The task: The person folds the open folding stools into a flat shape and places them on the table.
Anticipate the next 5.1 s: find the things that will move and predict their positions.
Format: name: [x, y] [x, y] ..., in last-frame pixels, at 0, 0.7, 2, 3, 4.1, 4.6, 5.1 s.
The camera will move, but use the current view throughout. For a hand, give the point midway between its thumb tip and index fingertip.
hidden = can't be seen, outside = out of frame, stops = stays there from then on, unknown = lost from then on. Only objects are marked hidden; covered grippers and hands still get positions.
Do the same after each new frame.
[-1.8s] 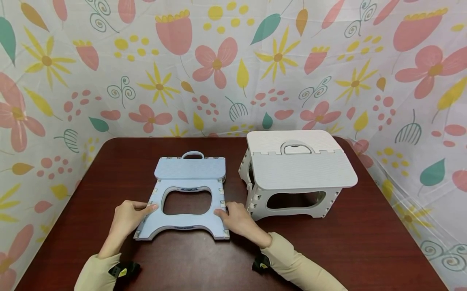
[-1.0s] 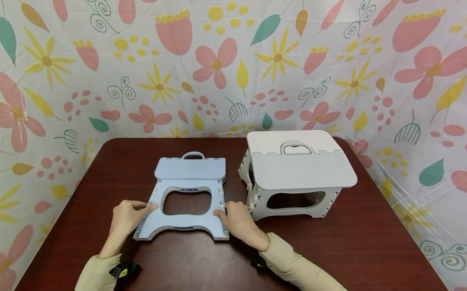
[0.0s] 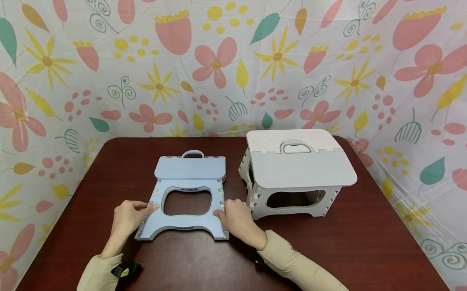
left hand: [161, 206] [161, 208] [186, 206] [236, 223] [256, 206] [261, 202] [263, 200]
right hand: [227, 215] [230, 215] [253, 218] [285, 220] [314, 214] [323, 217] [332, 209]

